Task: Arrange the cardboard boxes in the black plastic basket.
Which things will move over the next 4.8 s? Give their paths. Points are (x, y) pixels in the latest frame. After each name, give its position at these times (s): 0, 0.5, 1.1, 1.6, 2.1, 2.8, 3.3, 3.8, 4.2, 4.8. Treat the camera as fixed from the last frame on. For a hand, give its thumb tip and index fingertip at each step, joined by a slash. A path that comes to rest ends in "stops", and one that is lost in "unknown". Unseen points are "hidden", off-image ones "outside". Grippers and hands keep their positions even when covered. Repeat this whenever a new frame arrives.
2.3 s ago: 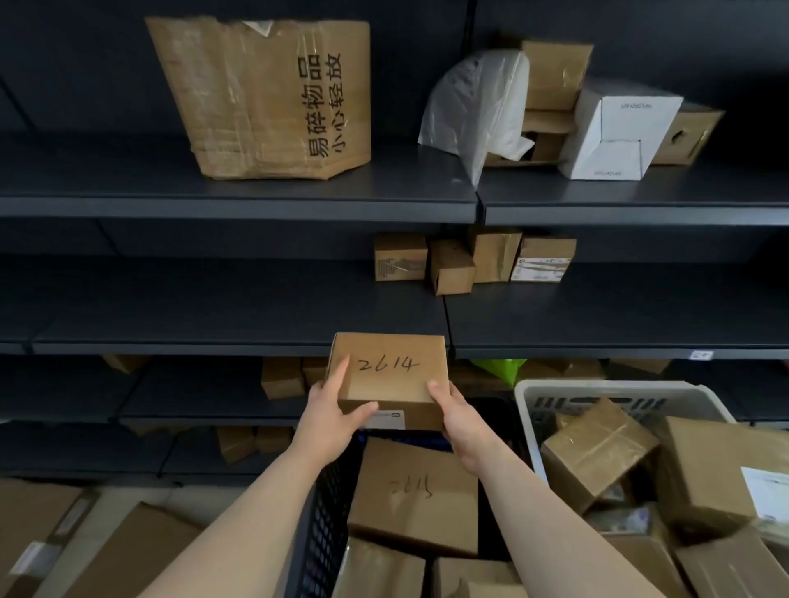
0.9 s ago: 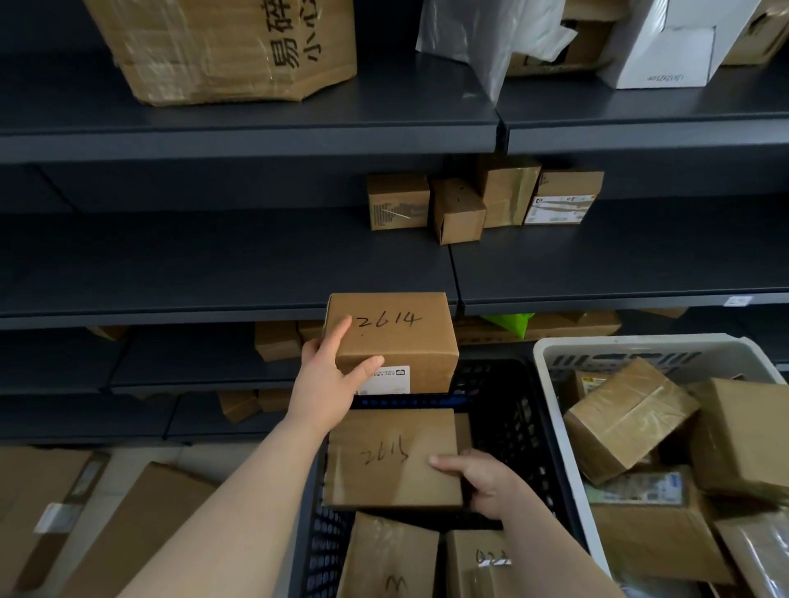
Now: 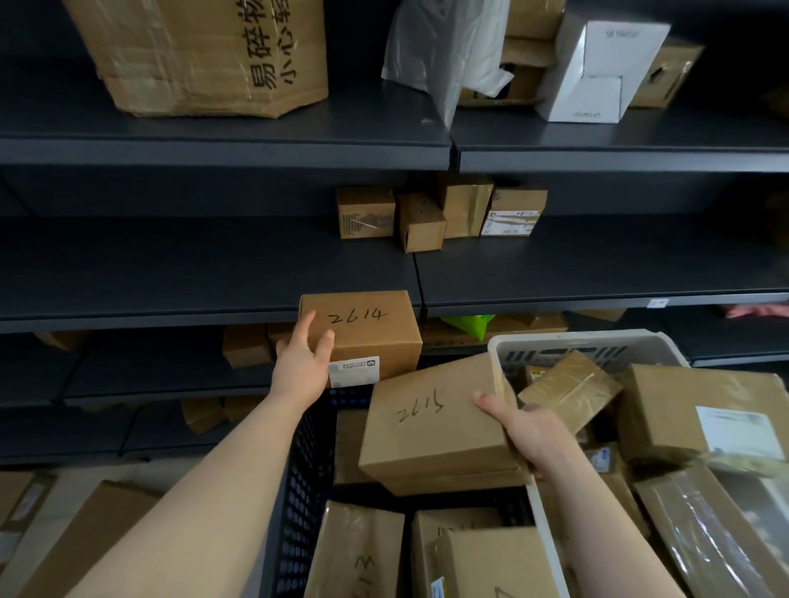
cardboard box marked 2614: (360, 333) (358, 326) (362, 335) (333, 379) (348, 406) (346, 422) (345, 426) (336, 424) stops
cardboard box marked 2615: (441, 423) (477, 392) (480, 402) (492, 450) (472, 482) (435, 452) (429, 461) (467, 561) stops
cardboard box marked 2617: (496, 566) (496, 566) (496, 566) (496, 566) (496, 566) (496, 566) (496, 566) (496, 566) outside (473, 493)
left hand: (330, 329)/(309, 306) (336, 336)/(305, 296) (358, 384)/(316, 306) (364, 433)/(281, 378) (390, 444)/(304, 407) (373, 456)/(337, 422) (369, 471)/(342, 430) (424, 594)/(391, 523) outside/(446, 584) (445, 490)/(426, 424)
right hand: (472, 391)/(504, 421) (517, 365)/(552, 389) (518, 370)/(565, 392) (495, 415)/(558, 416) (452, 430)/(497, 452) (456, 452)/(461, 438) (447, 454)/(450, 430) (482, 587)/(513, 505) outside/(529, 572) (503, 479)/(521, 424)

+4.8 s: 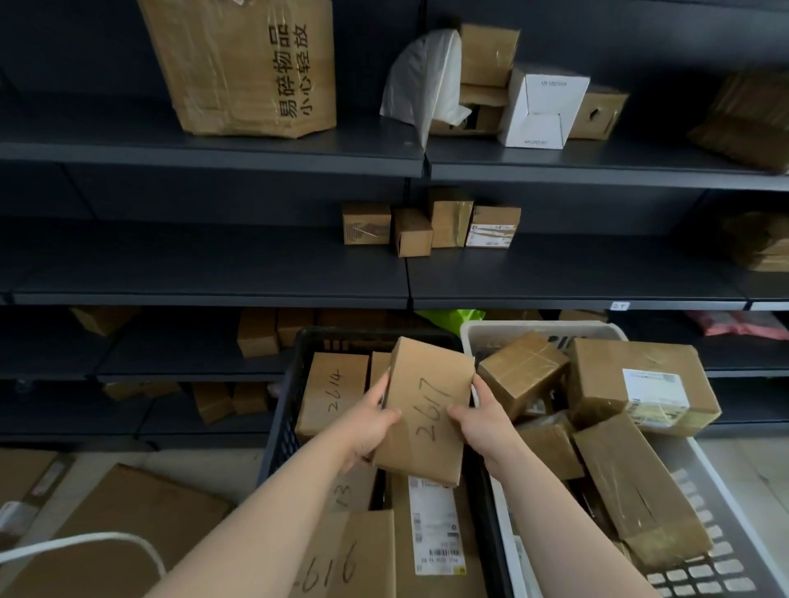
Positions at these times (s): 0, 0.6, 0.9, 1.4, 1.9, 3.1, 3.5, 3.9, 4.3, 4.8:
cardboard box marked 2617: (425, 411) (392, 364) (390, 355) stops
cardboard box marked 2616: (345, 557) (345, 557) (345, 557) (345, 557) (326, 573) (401, 408) stops
taped cardboard box marked 2613: (351, 491) (351, 491) (351, 491) (351, 491) (351, 491) (351, 491) (336, 513) (328, 509) (323, 515) (313, 522)
left hand: (403, 404)/(393, 361) (365, 390)/(358, 390) (357, 366)/(353, 359) (347, 434)/(327, 415) (307, 529)/(279, 499) (363, 422)/(354, 394) (354, 488)/(327, 462) (363, 560)/(307, 480) (363, 556)/(305, 483) (405, 571)/(363, 482)
right hand: (452, 407)/(472, 372) (404, 387)/(447, 362) (403, 373)/(456, 338) (392, 447)/(421, 439) (366, 542)/(392, 558) (446, 420)/(458, 403) (433, 467)/(452, 461) (421, 545)/(444, 522) (414, 573)/(447, 533) (424, 568)/(439, 527)

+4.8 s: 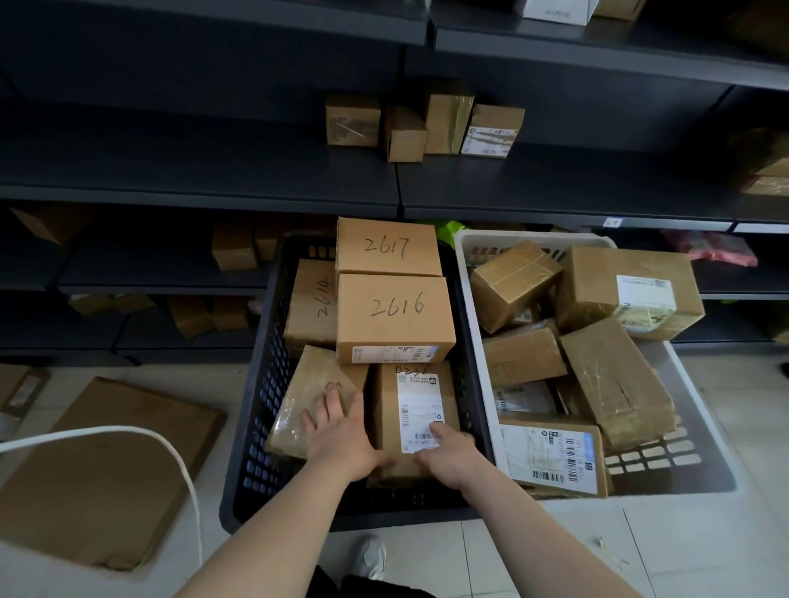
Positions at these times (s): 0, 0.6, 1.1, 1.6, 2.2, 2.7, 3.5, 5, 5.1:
cardboard box marked 2616: (394, 316) (394, 316) (394, 316) (394, 316) (394, 316) (394, 316) (402, 318) (410, 369) (412, 370)
cardboard box with white and yellow shipping label: (414, 419) (400, 431) (398, 434) (411, 436) (429, 433) (361, 298) (285, 275) (313, 270) (313, 269)
left hand: (398, 455)/(356, 382) (371, 431)/(370, 414) (389, 401)/(392, 399) (380, 389)/(382, 398) (353, 342)/(377, 377) (293, 250)/(309, 232) (256, 278)/(227, 244) (286, 269)/(266, 247) (287, 270)/(265, 248)
right hand: (416, 453)/(429, 421) (430, 439)/(422, 443) (441, 417)/(435, 420) (440, 394)/(439, 410) (473, 329)/(478, 375) (425, 271)/(424, 257) (400, 318)/(414, 351) (440, 341)/(451, 359) (439, 342)/(454, 360)

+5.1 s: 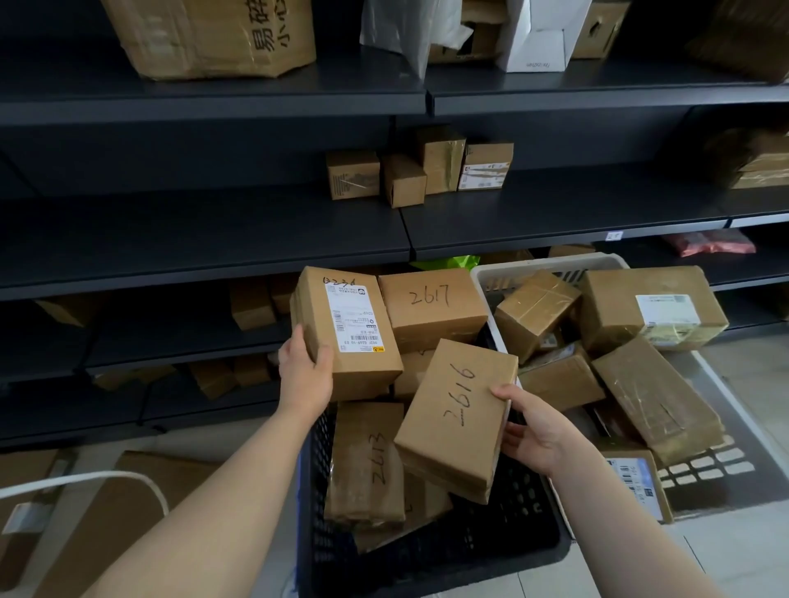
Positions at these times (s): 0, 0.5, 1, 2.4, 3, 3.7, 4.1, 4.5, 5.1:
cardboard box marked 2616: (456, 417) (470, 427) (488, 372) (440, 284) stops
taped cardboard box marked 2613: (366, 462) (366, 462) (370, 453) (435, 462) (461, 469) (453, 468) (446, 470) (441, 462) (453, 471)
cardboard box marked 2618: (419, 507) (419, 507) (419, 507) (419, 507) (398, 489) (376, 459) (381, 470) (381, 467) (396, 475)
left hand: (326, 338)/(300, 318) (340, 396)/(323, 398) (406, 483)/(339, 434) (454, 476)/(382, 433) (402, 537)/(375, 447) (405, 491)/(340, 460) (367, 514)/(350, 461) (370, 508)/(349, 463) (380, 490)/(357, 465)
right hand: (482, 389)/(494, 400) (489, 396)/(492, 396) (523, 358)/(516, 367) (434, 442)/(446, 445) (465, 454)/(486, 452) (458, 457)/(476, 451) (448, 462)/(471, 456) (460, 479)/(451, 479) (455, 469)/(452, 474)

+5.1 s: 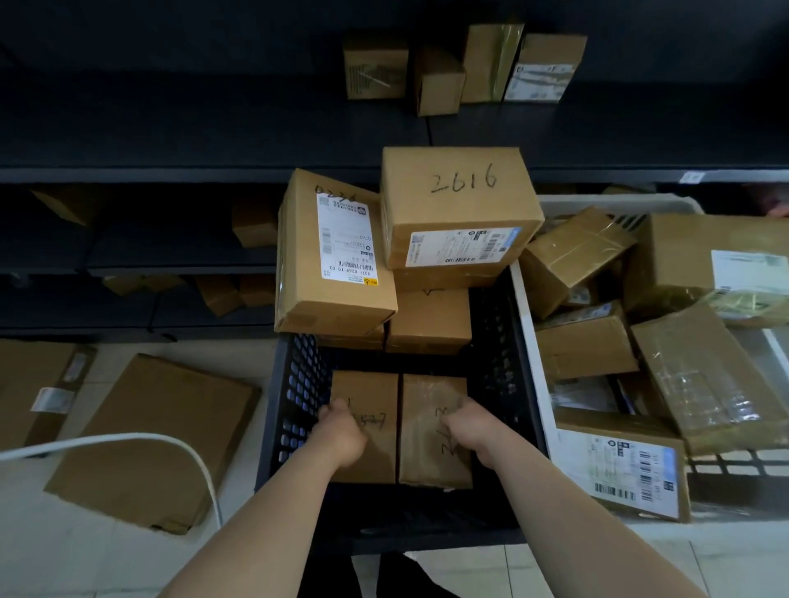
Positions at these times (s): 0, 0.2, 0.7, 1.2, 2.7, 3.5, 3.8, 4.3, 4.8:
cardboard box marked 2616: (459, 206) (459, 206) (457, 207) (464, 197) (408, 451) (395, 471) (385, 473) stops
cardboard box marked 2618: (365, 425) (351, 439) stops
left hand: (361, 428)/(341, 398) (375, 394)/(356, 379) (290, 279)/(298, 293) (407, 199)/(393, 188) (349, 403)/(346, 441) (337, 450)/(333, 464) (316, 456)/(315, 460) (295, 320)/(288, 333) (317, 265)/(268, 278)
right hand: (446, 419)/(443, 422) (438, 388)/(446, 374) (473, 253)/(495, 265) (527, 199)/(535, 201) (473, 420)/(469, 434) (465, 456)/(458, 465) (452, 458)/(446, 467) (424, 312)/(427, 302) (386, 282)/(388, 274)

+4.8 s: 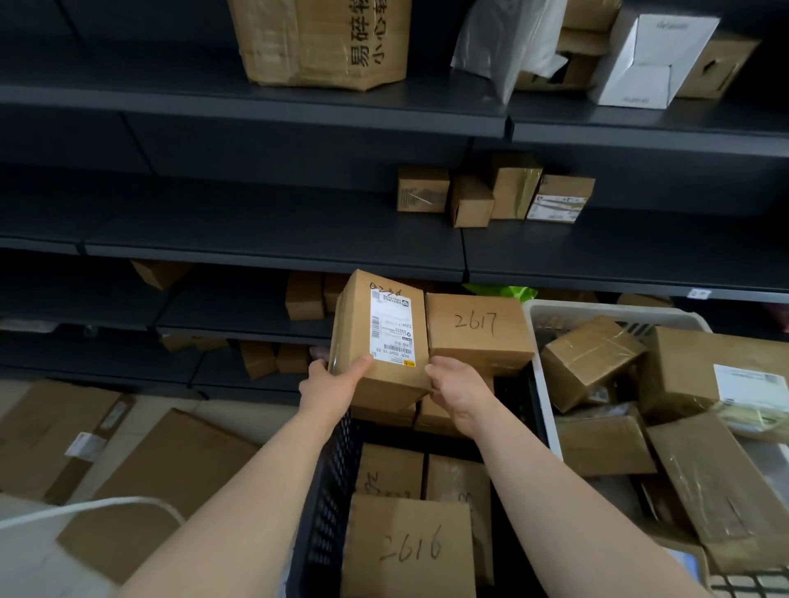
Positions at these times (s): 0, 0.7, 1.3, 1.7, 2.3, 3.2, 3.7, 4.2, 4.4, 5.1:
cardboard box with white and yellow shipping label: (381, 339) (374, 355) (437, 416) (444, 444) (424, 441) (421, 447) (425, 439) (420, 440) (420, 439) (406, 446)
left hand: (373, 352)/(327, 356) (324, 359)/(313, 349) (365, 359)/(369, 378) (389, 419)/(390, 434) (383, 420)/(374, 403) (385, 442)/(377, 449) (384, 434)/(363, 434) (376, 449)/(354, 444) (376, 445)/(356, 441) (360, 465)/(345, 468)
right hand: (425, 370)/(425, 362) (460, 335)/(465, 339) (494, 399)/(480, 403) (494, 449)/(486, 459) (461, 457)/(465, 448) (468, 463)/(465, 442) (476, 460)/(472, 442) (465, 467)/(472, 443) (471, 460)/(472, 444) (464, 454)/(452, 470)

